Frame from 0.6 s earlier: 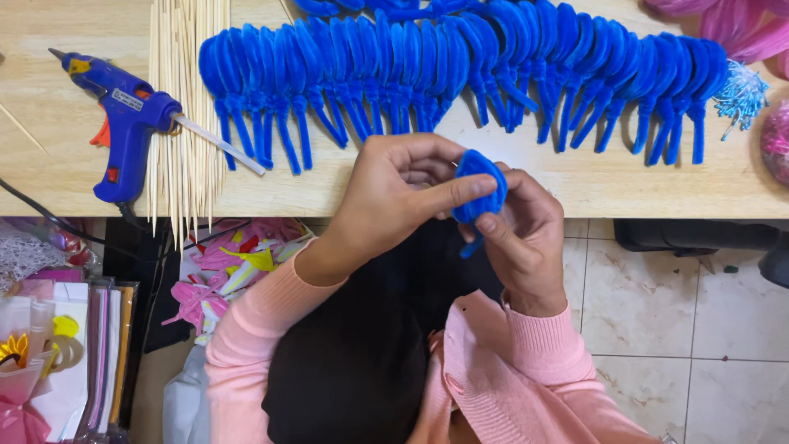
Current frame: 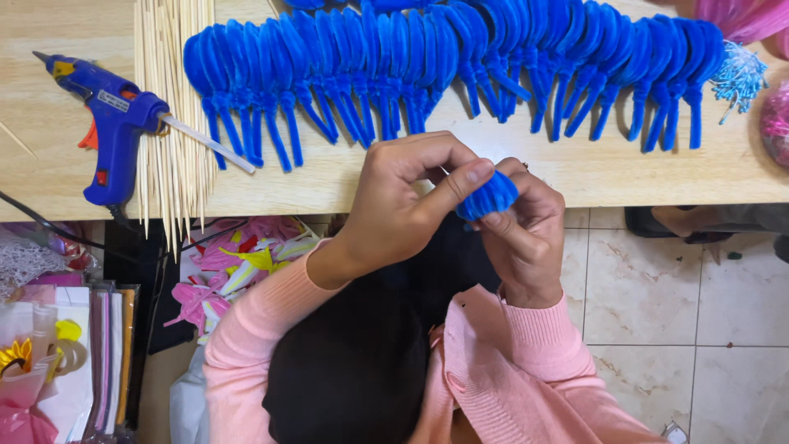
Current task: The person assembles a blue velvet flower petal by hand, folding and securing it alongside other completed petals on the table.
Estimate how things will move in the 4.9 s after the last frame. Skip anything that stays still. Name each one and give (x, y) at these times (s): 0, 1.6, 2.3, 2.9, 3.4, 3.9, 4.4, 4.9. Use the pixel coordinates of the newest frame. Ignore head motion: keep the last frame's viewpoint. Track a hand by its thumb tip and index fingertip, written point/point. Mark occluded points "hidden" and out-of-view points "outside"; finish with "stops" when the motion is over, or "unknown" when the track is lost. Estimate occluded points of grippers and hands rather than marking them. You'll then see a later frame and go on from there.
blue velvet petal: (487, 197) (510, 194) (721, 44) (715, 50) stops
blue velvet petal: hidden hidden hidden hidden (550, 81) (475, 145) (468, 191) (475, 189)
left hand: (492, 165)/(487, 185) (491, 171)/(491, 178) (450, 146)/(462, 164) (429, 120)/(426, 161) (429, 132)/(459, 94) (465, 172)/(456, 153) (460, 179)/(462, 180) (477, 206)/(480, 181)
right hand: (481, 207)/(495, 215) (498, 223)/(541, 193) (711, 64)/(745, 38) unknown

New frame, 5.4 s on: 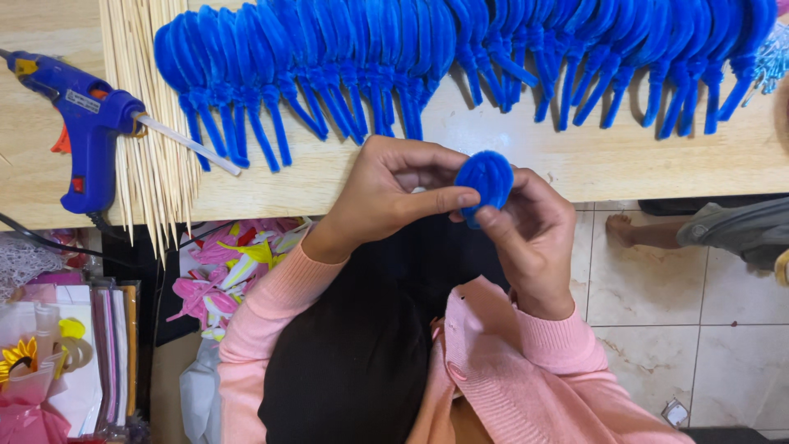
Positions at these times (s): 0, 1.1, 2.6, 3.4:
blue velvet petal: (485, 184) (480, 191) (466, 236) (467, 192)
left hand: (477, 203)/(484, 176) (463, 196)/(479, 171) (469, 241)/(498, 217) (469, 169)/(479, 172)
right hand: (474, 209)/(478, 191) (464, 209)/(474, 206) (466, 253)/(466, 236) (469, 230)/(481, 200)

